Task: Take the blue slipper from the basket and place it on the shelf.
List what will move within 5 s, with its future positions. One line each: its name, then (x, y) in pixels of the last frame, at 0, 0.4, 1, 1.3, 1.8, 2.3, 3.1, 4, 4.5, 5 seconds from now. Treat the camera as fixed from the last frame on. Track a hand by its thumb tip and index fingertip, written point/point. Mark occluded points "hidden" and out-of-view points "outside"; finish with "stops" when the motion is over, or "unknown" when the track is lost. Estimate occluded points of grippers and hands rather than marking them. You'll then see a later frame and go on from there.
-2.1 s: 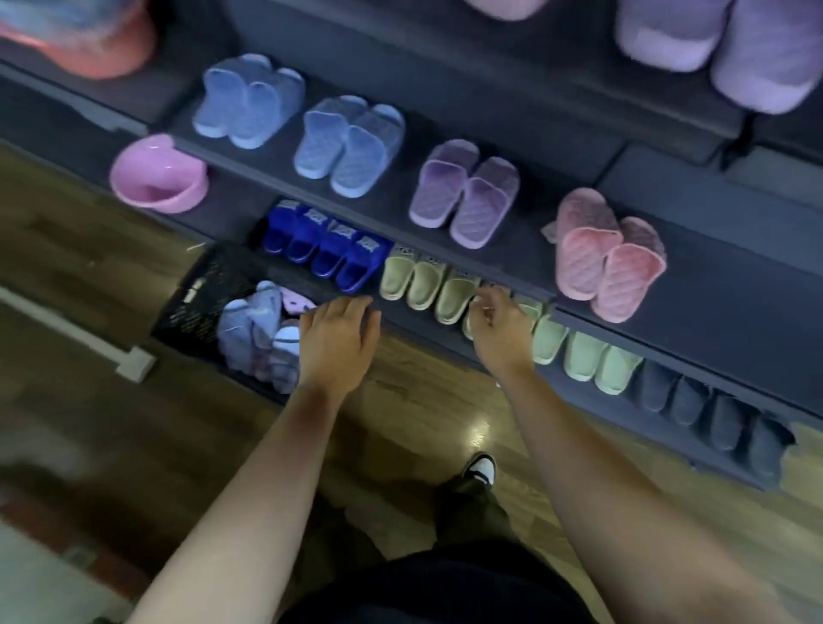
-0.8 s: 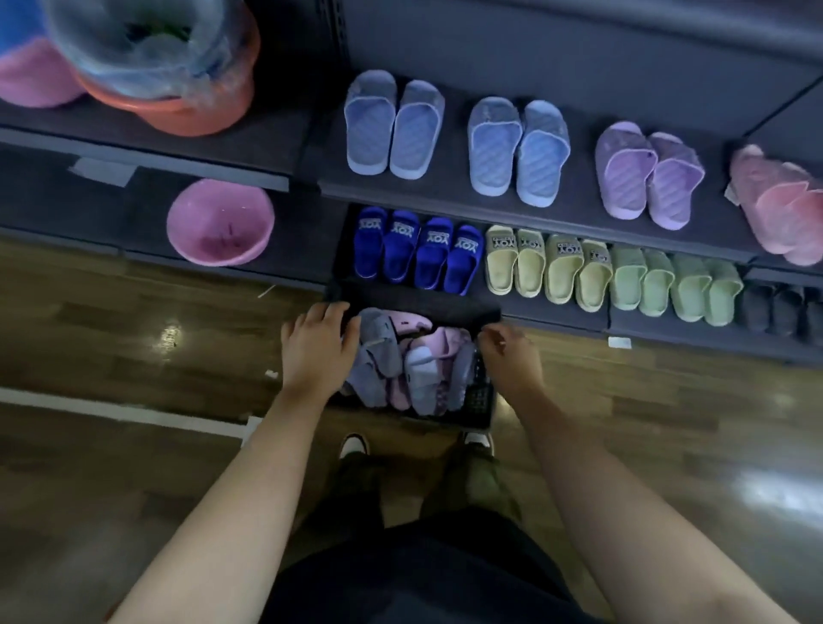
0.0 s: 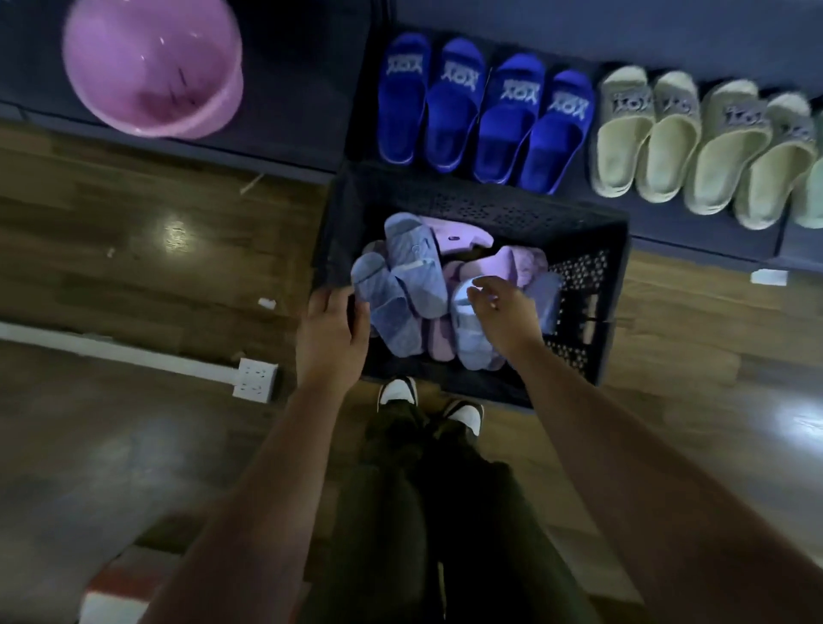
blue quilted slipper (left foot): (387, 305) (387, 305) (387, 305) (387, 301) (389, 295) (414, 263) hidden hidden hidden outside
blue quilted slipper (right foot): (417, 264) (417, 264) (431, 267) (453, 293) (461, 300) (522, 284) hidden hidden hidden outside
left hand: (364, 301)/(354, 288) (372, 292)/(365, 282) (372, 283)/(367, 277) (370, 281)/(359, 280) (384, 285)/(365, 297) (397, 252)/(380, 256) unknown
right hand: (472, 291)/(473, 287) (424, 259)/(437, 249) (435, 249)/(451, 244) (459, 273)/(471, 266) (469, 283)/(480, 277) (542, 258)/(554, 254) unknown

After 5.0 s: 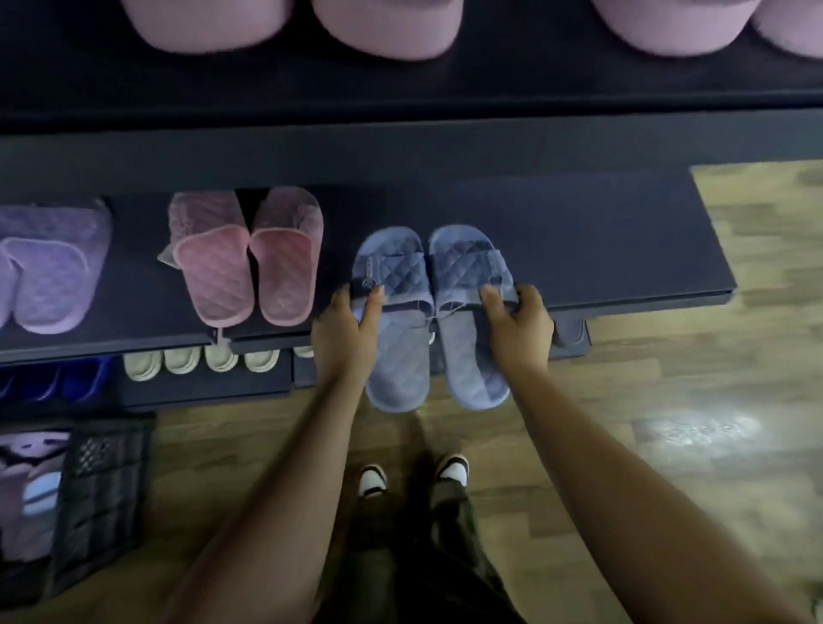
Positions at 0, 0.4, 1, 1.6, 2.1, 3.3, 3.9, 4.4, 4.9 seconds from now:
blue quilted slipper (left foot): (395, 316) (398, 280) (395, 261) (392, 251) (394, 245) outside hidden hidden hidden
blue quilted slipper (right foot): (472, 314) (456, 279) (446, 259) (443, 249) (445, 241) outside hidden hidden hidden
left hand: (378, 286)/(358, 293) (383, 254)/(362, 259) (379, 242)/(352, 230) (376, 229)/(350, 219) (377, 224)/(349, 214) outside outside outside outside
right hand: (489, 285)/(499, 300) (469, 255)/(480, 275) (465, 240)/(476, 232) (461, 230)/(472, 222) (461, 225)/(466, 220) outside outside outside outside

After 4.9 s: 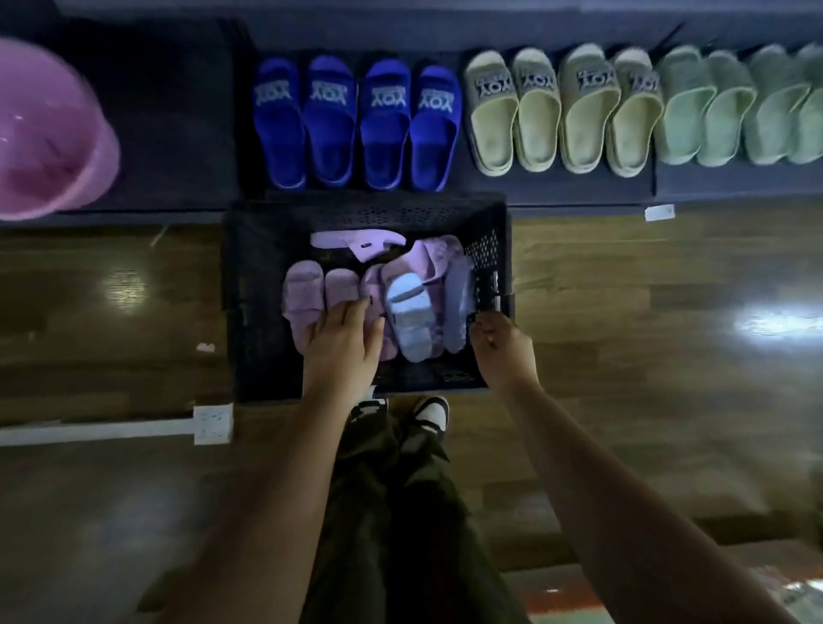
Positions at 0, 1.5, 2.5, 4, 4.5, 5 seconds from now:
blue quilted slipper (left foot): (410, 315) (395, 311) (400, 276) hidden hidden outside
blue quilted slipper with tag: (458, 302) (434, 304) (470, 275) hidden outside outside
left hand: (378, 318)/(363, 308) (386, 300)/(368, 283) (378, 252)/(369, 247) unknown
right hand: (477, 328)/(475, 323) (424, 293)/(453, 283) (487, 255)/(485, 255) unknown

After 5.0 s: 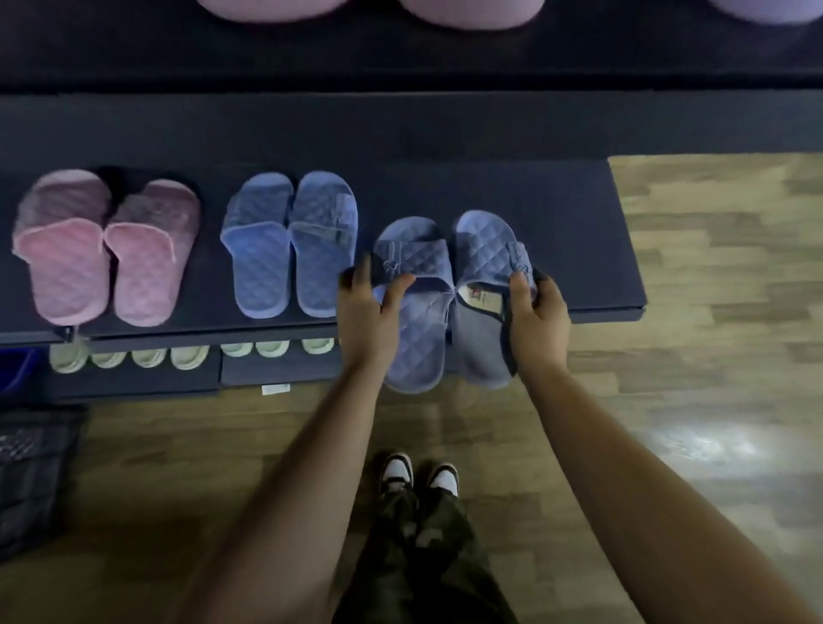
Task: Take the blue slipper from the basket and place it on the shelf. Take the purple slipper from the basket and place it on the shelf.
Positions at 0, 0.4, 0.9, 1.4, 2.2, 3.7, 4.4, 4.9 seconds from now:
blue quilted slipper (left foot): (415, 302) (423, 275) (421, 255) (422, 241) (413, 235) stops
blue quilted slipper with tag: (489, 297) (481, 268) (478, 252) (477, 238) stops
left hand: (408, 272)/(373, 254) (422, 251)/(389, 238) (417, 230)/(385, 219) (413, 219)/(384, 205) (194, 402)/(200, 377) outside outside outside
right hand: (521, 274)/(519, 275) (501, 248)/(509, 240) (499, 231)/(509, 227) (497, 224)/(506, 212) (309, 348)/(303, 323) outside outside outside

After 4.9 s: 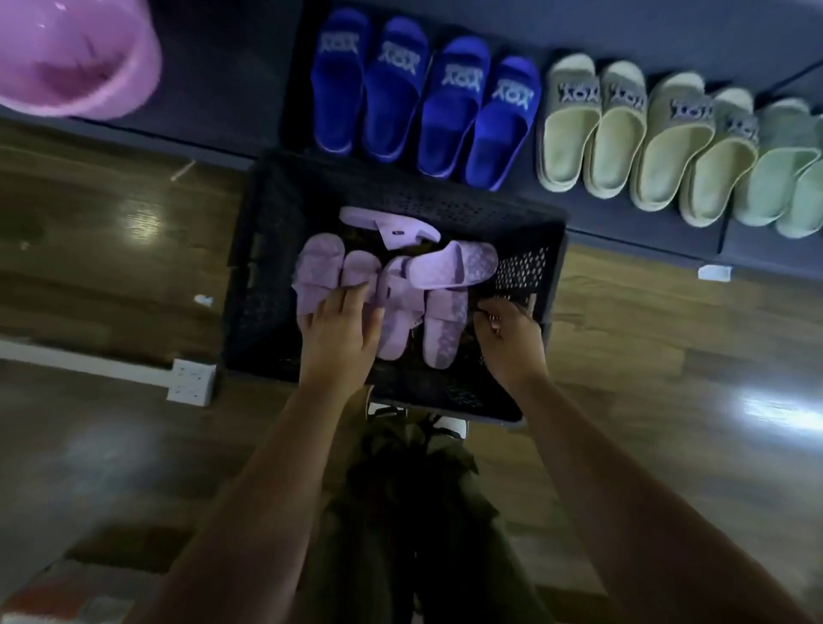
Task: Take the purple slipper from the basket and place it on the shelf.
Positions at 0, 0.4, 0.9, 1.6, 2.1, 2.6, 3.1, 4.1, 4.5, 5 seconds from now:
purple quilted slipper (left foot): (399, 308) (399, 308) (399, 308) (400, 314) (402, 294) (554, 297) hidden hidden hidden hidden
purple quilted slipper (right foot): (444, 327) (444, 327) (444, 327) (445, 331) (463, 316) (679, 354) hidden hidden hidden hidden
left hand: (380, 309)/(365, 287) (398, 298)/(384, 282) (404, 295)/(384, 280) (401, 293)/(378, 281) (393, 268)/(372, 251) (550, 184)/(490, 158) unknown
right hand: (479, 316)/(479, 307) (455, 310)/(463, 309) (445, 303)/(459, 312) (453, 307)/(459, 310) (486, 291)/(491, 286) (808, 299)/(778, 288) unknown

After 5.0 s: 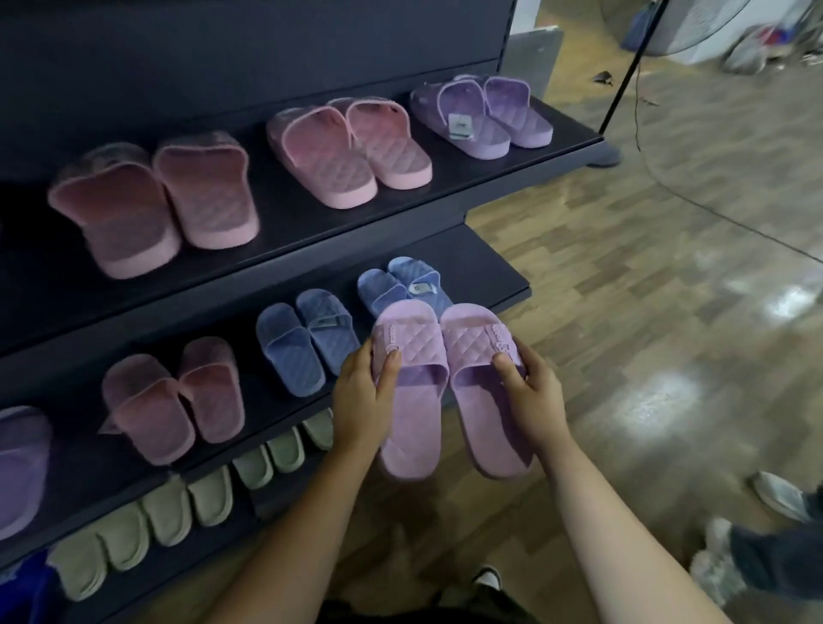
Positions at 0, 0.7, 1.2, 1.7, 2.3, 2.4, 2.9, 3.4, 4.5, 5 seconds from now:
purple quilted slipper (left foot): (410, 387) (475, 295) (476, 288) (460, 281) (440, 281) (440, 281) (438, 279) (438, 279) (438, 279) hidden
purple quilted slipper (right foot): (487, 389) (519, 283) (507, 272) (489, 267) (471, 266) (471, 266) (468, 259) (468, 259) hidden hidden
left hand: (394, 351)/(378, 335) (464, 263)/(455, 269) (465, 264)/(459, 274) (453, 258)/(438, 269) (430, 263)/(417, 264) (431, 262)/(419, 263) (457, 275)/(443, 283) (361, 399)/(335, 407) outside outside
right hand: (496, 353)/(498, 334) (528, 257)/(522, 258) (511, 250)/(509, 251) (495, 247)/(494, 253) (479, 249)/(476, 251) (479, 249)/(476, 251) (490, 258)/(481, 255) (399, 340)/(388, 338) outside outside

